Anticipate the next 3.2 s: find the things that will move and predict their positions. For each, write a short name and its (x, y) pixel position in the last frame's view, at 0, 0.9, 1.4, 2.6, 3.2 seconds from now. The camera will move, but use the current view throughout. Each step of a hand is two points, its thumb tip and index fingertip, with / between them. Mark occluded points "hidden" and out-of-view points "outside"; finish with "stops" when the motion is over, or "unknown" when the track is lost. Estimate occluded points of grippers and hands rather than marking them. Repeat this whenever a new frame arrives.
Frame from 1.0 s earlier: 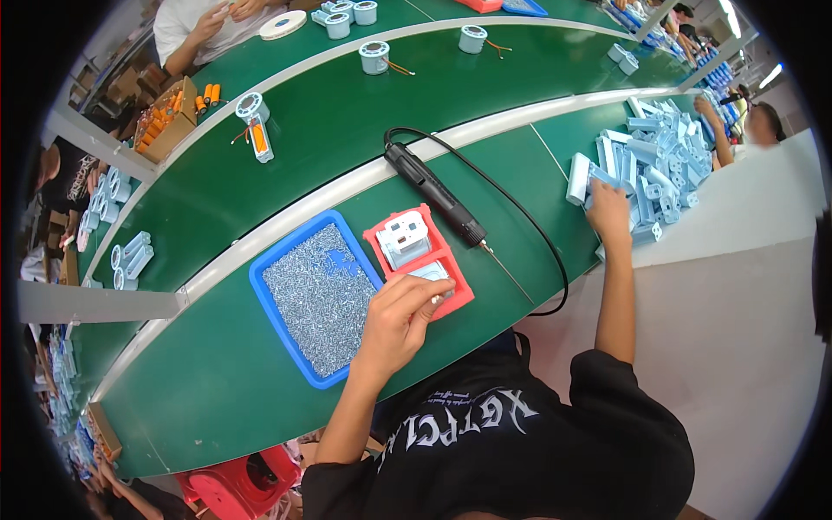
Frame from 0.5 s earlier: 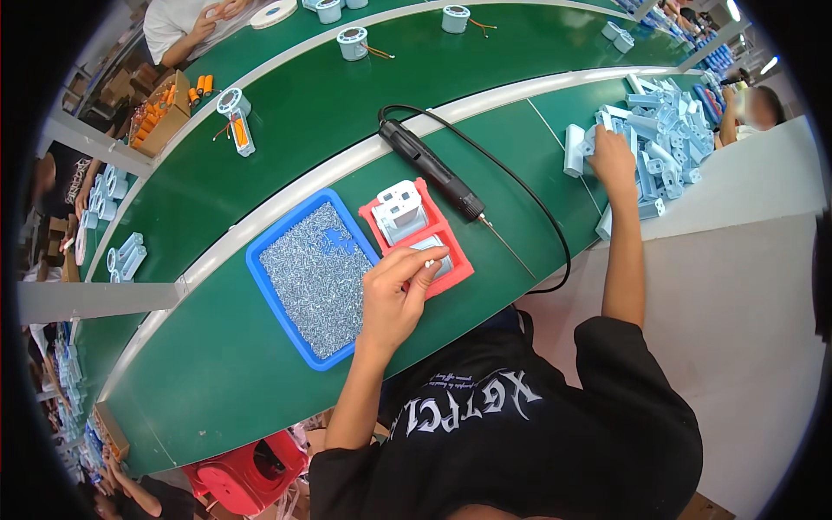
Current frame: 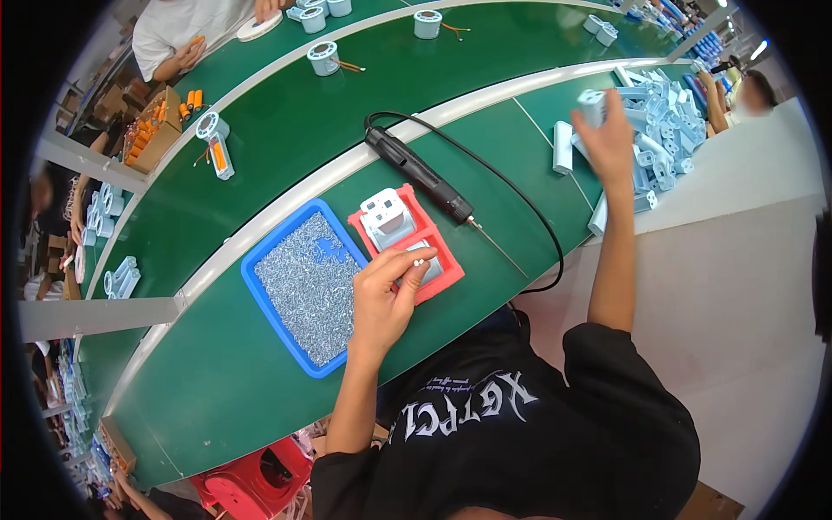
light blue plastic handle housing: (590, 114) (488, 185) (460, 252) (449, 262) (440, 262)
small white plastic button: (419, 263) (432, 246) (427, 258) hidden hidden
left hand: (425, 268)/(432, 253) (431, 258)/(431, 245) (435, 266)/(431, 252) (433, 281)/(414, 251) (434, 282)/(410, 255)
right hand: (576, 120)/(592, 108) (480, 211)/(487, 135) (447, 292)/(447, 232) (438, 280)/(423, 250) (449, 263)/(418, 250)

